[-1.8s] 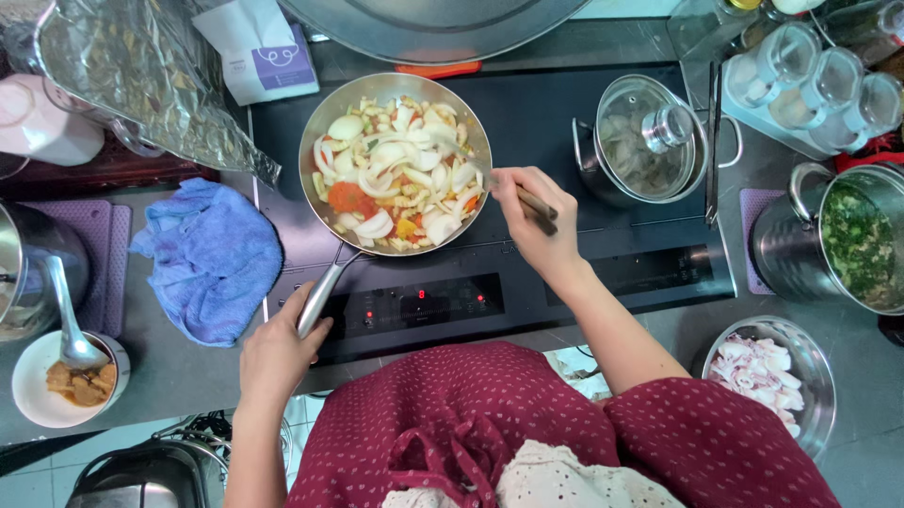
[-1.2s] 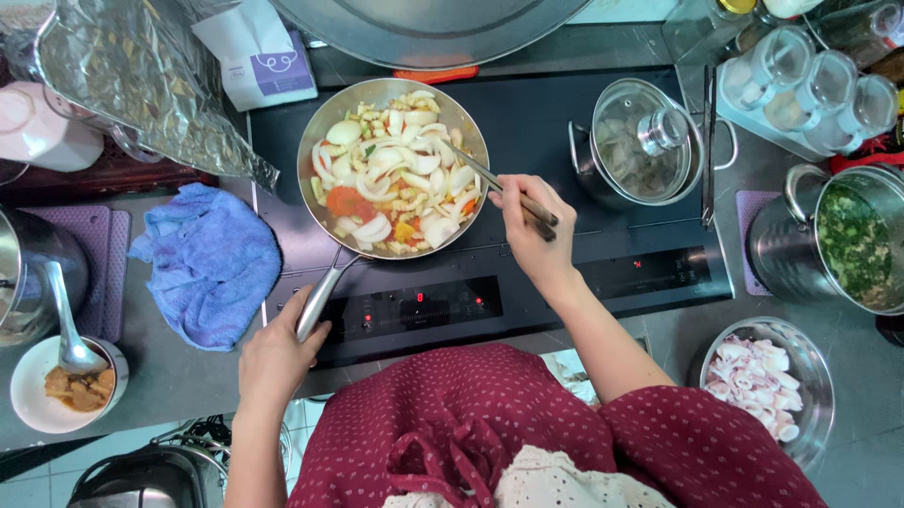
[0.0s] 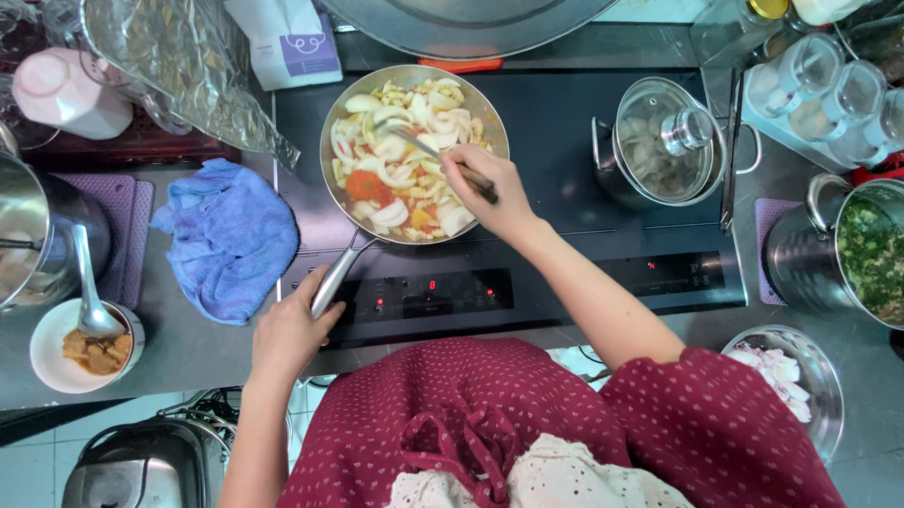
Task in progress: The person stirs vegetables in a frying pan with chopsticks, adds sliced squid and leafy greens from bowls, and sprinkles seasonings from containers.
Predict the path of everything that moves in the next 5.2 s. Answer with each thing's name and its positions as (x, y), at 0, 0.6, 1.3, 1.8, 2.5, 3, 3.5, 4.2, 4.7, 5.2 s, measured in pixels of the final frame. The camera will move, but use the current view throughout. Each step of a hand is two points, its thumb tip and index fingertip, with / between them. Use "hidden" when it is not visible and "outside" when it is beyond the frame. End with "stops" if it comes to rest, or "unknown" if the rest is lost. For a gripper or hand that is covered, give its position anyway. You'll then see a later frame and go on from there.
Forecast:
pair of long metal chopsticks with wooden handles: (439, 158) (463, 149) (441, 140) (457, 160) (416, 239) (539, 136) (493, 167) (561, 180) (459, 170) (480, 176)
right hand: (444, 164)/(445, 160) (472, 137)/(466, 144) (443, 135)/(440, 137) (461, 152)/(458, 144) (417, 247)/(412, 239) (547, 127)/(545, 126) (503, 167)/(492, 158) (564, 170)/(553, 170) (477, 163)/(465, 162) (501, 170)/(491, 169)

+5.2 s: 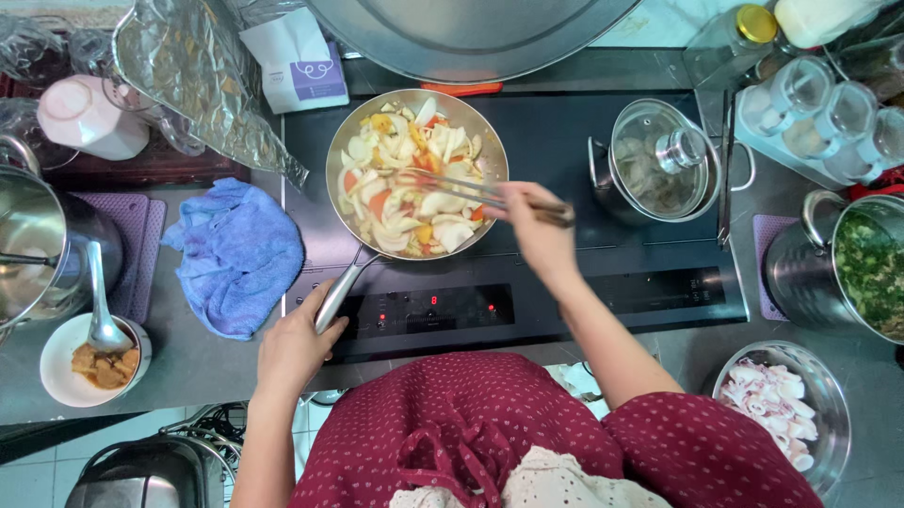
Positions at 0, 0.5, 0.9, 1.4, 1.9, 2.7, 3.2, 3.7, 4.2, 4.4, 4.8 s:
pair of long metal chopsticks with wooden handles: (487, 195) (470, 144) (461, 247) (456, 212) (530, 193) (426, 180) (422, 194) (412, 196) (451, 161) (478, 159) (436, 191)
right hand: (508, 189)/(498, 188) (464, 148)/(461, 146) (463, 257)/(458, 252) (453, 208)/(444, 201) (545, 190)/(537, 180) (434, 181)/(436, 181) (430, 194)/(428, 194) (411, 205)/(414, 198) (458, 143)/(455, 150) (490, 143)/(486, 152) (438, 182)/(440, 190)

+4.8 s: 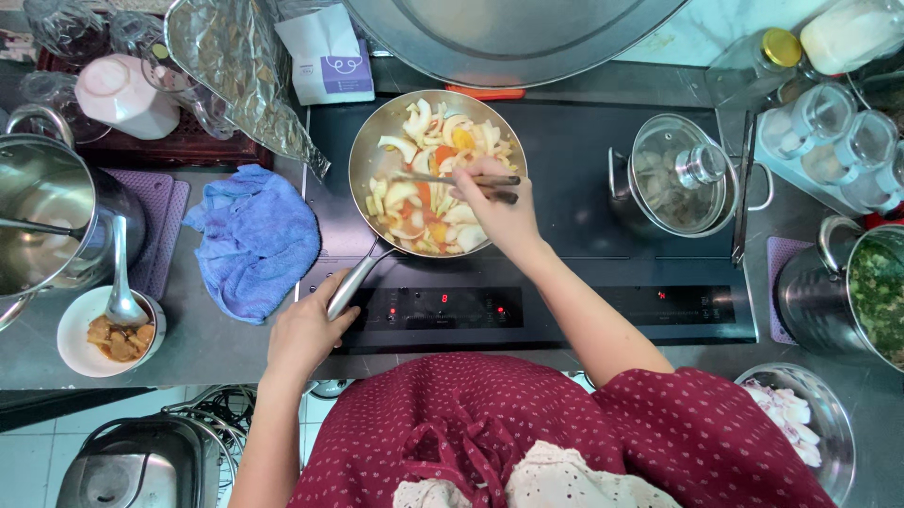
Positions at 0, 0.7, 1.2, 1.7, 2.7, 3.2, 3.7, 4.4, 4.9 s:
pair of long metal chopsticks with wooden handles: (455, 182) (490, 154) (495, 193) (523, 199) (528, 160) (515, 162) (543, 187) (530, 212) (508, 231)
right hand: (458, 173)/(459, 181) (492, 147)/(493, 156) (499, 182)/(497, 186) (531, 186)/(528, 194) (535, 147)/(532, 152) (513, 150)/(512, 160) (545, 171)/(546, 182) (530, 202)/(528, 209) (513, 220)/(511, 222)

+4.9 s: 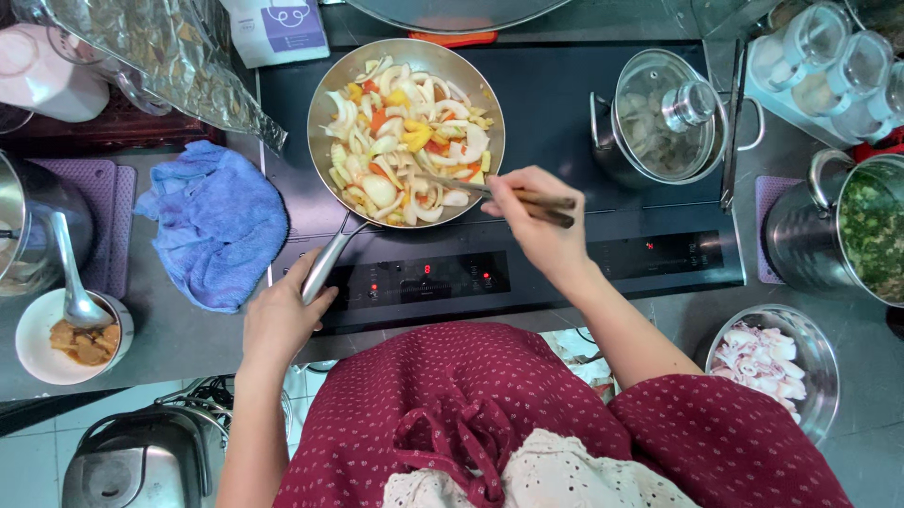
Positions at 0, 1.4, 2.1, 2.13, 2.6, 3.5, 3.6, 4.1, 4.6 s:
pair of long metal chopsticks with wooden handles: (494, 193) (474, 184) (485, 184) (483, 183) (454, 218) (471, 117) (453, 136) (478, 218) (525, 105)
right hand: (499, 180)/(497, 183) (480, 180)/(477, 184) (490, 182)/(494, 179) (488, 183)/(492, 180) (459, 234)/(455, 221) (468, 120)/(466, 116) (454, 144)/(452, 133) (470, 242)/(466, 230) (513, 98)/(516, 94)

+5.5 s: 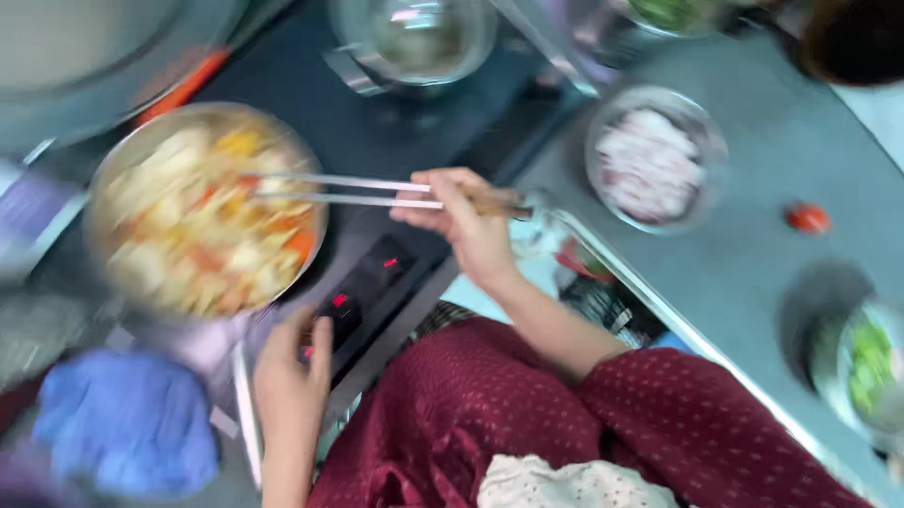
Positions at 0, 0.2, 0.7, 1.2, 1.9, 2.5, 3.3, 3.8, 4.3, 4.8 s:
pair of long metal chopsticks with wooden handles: (388, 193) (514, 195) (718, 224) (581, 157) (328, 173) (326, 167) (330, 169) (332, 170) stops
steel bowl of sliced squid: (654, 159) (654, 159) (644, 173) (378, 211) (21, 251) outside outside outside outside outside
left hand: (324, 324)/(308, 310) (466, 278)/(468, 270) (588, 177)/(585, 175) (313, 272)/(308, 269) (6, 286)/outside outside outside outside outside outside
right hand: (444, 182)/(425, 182) (580, 219)/(555, 210) (775, 271)/(754, 253) (661, 175)/(635, 164) (351, 155)/(337, 149) (346, 151)/(335, 147) unknown

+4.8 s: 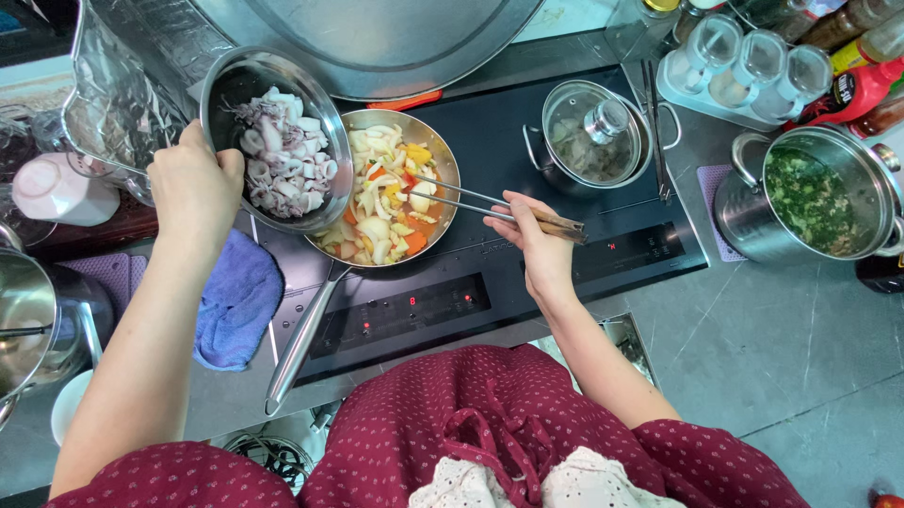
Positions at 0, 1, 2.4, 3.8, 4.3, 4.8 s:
pair of long metal chopsticks with wooden handles: (496, 207) (562, 231) (371, 265) (434, 247) (453, 198) (363, 261)
steel bowl of sliced squid: (277, 140) (382, 179) (672, 294) stops
left hand: (223, 151)/(206, 141) (270, 226)/(278, 228) (310, 347)/(265, 312) (293, 364)/(272, 337) stops
right hand: (517, 202)/(506, 196) (602, 246)/(587, 229) (366, 277)/(355, 265) (421, 268)/(406, 257) (451, 194)/(443, 191) (366, 275)/(350, 261)

